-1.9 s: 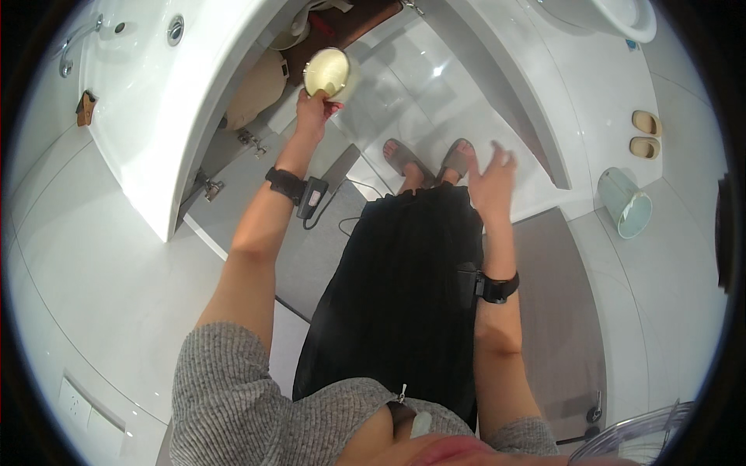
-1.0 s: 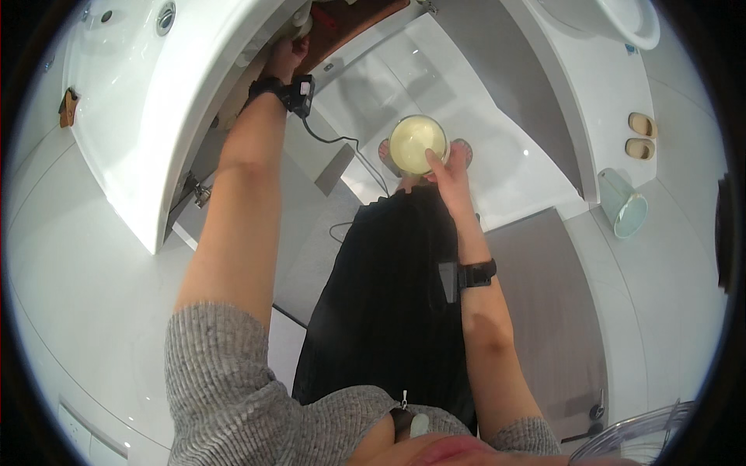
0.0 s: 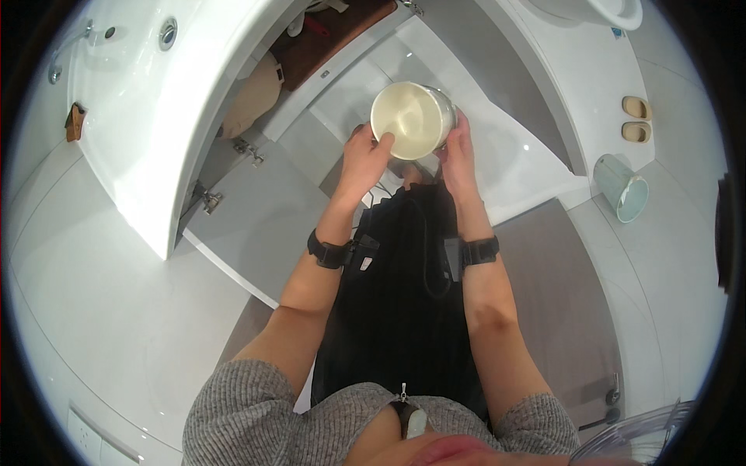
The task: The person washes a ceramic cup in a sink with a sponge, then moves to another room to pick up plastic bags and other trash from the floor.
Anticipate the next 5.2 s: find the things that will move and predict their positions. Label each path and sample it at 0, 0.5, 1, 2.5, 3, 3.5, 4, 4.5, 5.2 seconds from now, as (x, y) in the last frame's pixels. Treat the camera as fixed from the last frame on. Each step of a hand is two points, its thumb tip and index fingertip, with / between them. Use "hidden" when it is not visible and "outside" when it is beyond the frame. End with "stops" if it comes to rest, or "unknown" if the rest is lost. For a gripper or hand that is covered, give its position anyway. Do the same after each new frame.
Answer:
pale yellow paper bowl with clear rim: (441, 116) (425, 118) (415, 115) (307, 59) (300, 42) (301, 28) (283, 25) (291, 24) hidden
cream paper bowl: (407, 120) (394, 132) (386, 135) (282, 63) (279, 47) (287, 36) (266, 30) (277, 34) hidden
left hand: (385, 135)/(386, 133) (387, 142)/(384, 121) (372, 137)/(366, 118) (291, 76)/(292, 71) (290, 49)/(302, 51) (281, 41)/(283, 31) (269, 36)/(263, 28) (283, 36)/(289, 30) (310, 248)/(313, 247)
right hand: (456, 124)/(451, 108) (431, 133)/(440, 110) (410, 148)/(432, 108) (422, 135)/(418, 124) (433, 151)/(422, 147) (437, 159)/(423, 160) (428, 168)/(413, 170) (444, 168)/(429, 169) (551, 150)/(574, 133)

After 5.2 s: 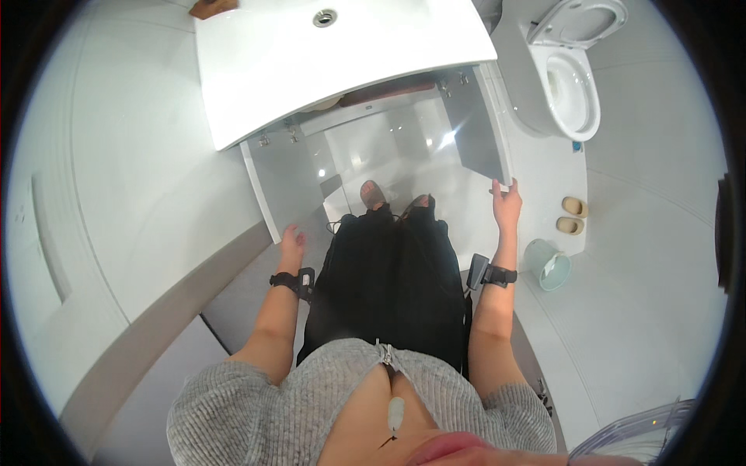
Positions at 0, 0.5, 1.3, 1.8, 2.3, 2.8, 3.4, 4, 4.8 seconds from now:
left hand: (295, 225)/(294, 228) (290, 224)/(294, 226) (298, 319)/(302, 314) (270, 338)/(270, 346) (216, 315)/(212, 324) (238, 314)/(240, 315) (121, 155)/(122, 154) (131, 102)/(134, 103) outside
right hand: (495, 180)/(510, 178) (496, 174)/(506, 174) (378, 220)/(373, 213) (280, 302)/(276, 295) (219, 251)/(220, 247) (199, 152)/(201, 156) (216, 121)/(218, 123) (193, 52)/(200, 55) (220, 6)/(223, 9)

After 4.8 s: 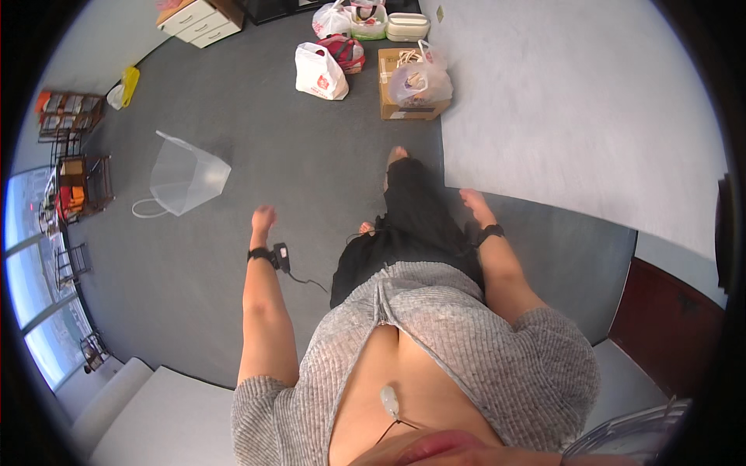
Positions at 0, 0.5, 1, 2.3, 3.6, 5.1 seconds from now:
translucent plastic bag with purple snack packet: (420, 82) (423, 76) (426, 66) outside outside (383, 51)
left hand: (271, 208)/(272, 209) (414, 106)/(412, 96) (405, 80)/(409, 74) outside outside (360, 11)/(369, 12)
right hand: (460, 190)/(459, 191) (430, 75)/(440, 71) (452, 61)/(458, 60) outside outside (416, 39)/(415, 44)

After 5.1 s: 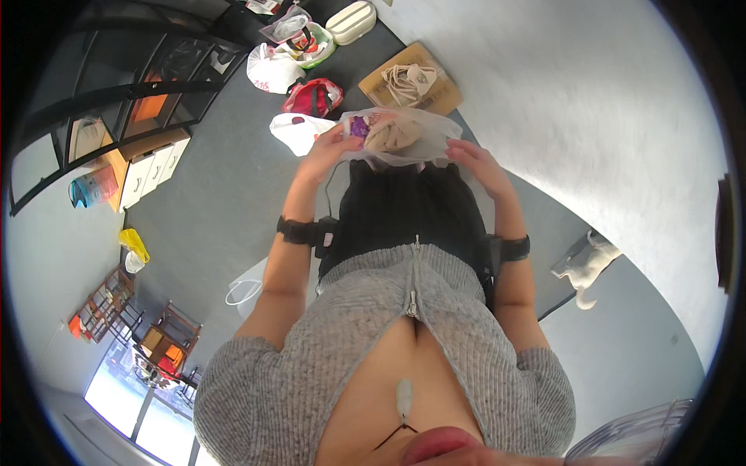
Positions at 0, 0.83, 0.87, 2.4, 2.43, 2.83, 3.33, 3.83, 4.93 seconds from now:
translucent plastic bag with purple snack packet: (396, 135) (430, 98) (430, 99) (428, 93) stops
white plastic bag with red print: (300, 132) (300, 132) (300, 132) (300, 132) (300, 132) (300, 132) (289, 131) (389, 234) (536, 348)
left hand: (361, 141)/(361, 120) (424, 110)/(421, 109) (422, 112)/(418, 111) (318, 168)/(314, 164) (323, 164)/(318, 159) (330, 145)/(331, 143) (339, 177)/(346, 168) (407, 220)/(401, 206) (522, 326)/(539, 326)
right hand: (455, 151)/(448, 143) (474, 109)/(474, 103) (472, 111)/(472, 104) (376, 162)/(369, 161) (377, 167)/(370, 166) (395, 168)/(390, 168) (352, 154)/(361, 138) (415, 224)/(418, 220) (528, 365)/(524, 358)

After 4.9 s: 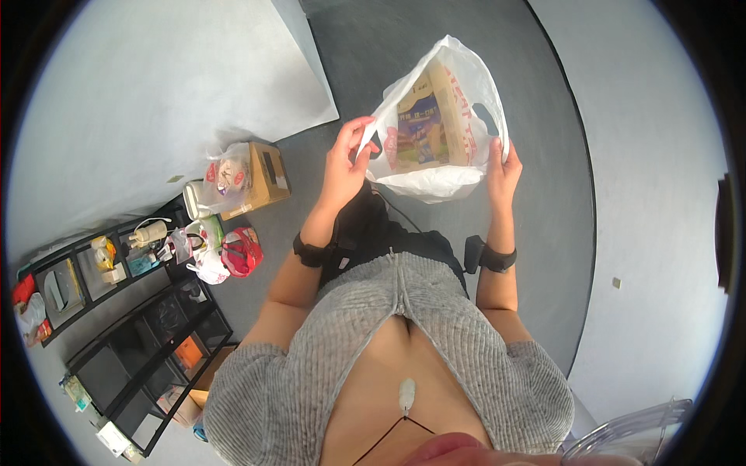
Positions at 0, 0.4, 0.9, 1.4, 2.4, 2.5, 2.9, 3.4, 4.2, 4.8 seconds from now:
white plastic bag with red print: (436, 122) (428, 72) (423, 64) (410, 28) (404, 54) stops
left hand: (368, 150)/(369, 122) (359, 93)/(351, 70) (356, 78)/(349, 72) (331, 97)/(321, 98) (360, 320)/(359, 317) (362, 329)/(361, 326) (336, 344)/(334, 341) (319, 379)/(321, 374) (227, 337)/(231, 335) (222, 333)/(225, 330)
right hand: (499, 138)/(493, 141) (477, 65)/(480, 77) (446, 51)/(451, 59) (426, 41)/(429, 44) (358, 108)/(361, 110) (336, 128)/(337, 131) (312, 158)/(313, 160) (251, 250)/(255, 249) (357, 262)/(355, 265) (338, 283)/(332, 282)

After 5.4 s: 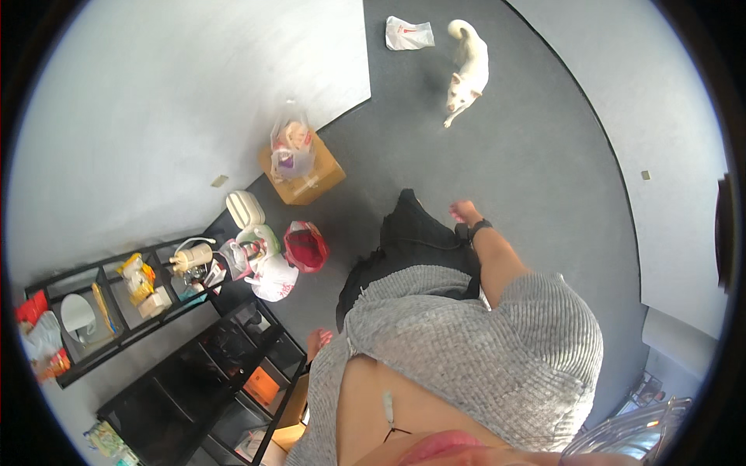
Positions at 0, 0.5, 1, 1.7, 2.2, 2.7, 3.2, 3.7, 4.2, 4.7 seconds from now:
left hand: (319, 327)/(324, 326) (304, 215)/(308, 213) (322, 169)/(318, 172) (458, 284)/(454, 281) (466, 389)/(464, 387) (467, 426)/(466, 423) outside outside outside outside
right hand: (453, 202)/(449, 206) (482, 137)/(497, 130) (483, 260)/(484, 259) (286, 335)/(289, 331) (332, 394)/(334, 391) (363, 443)/(366, 441) (374, 463)/(376, 460) (398, 462)/(402, 460) outside outside

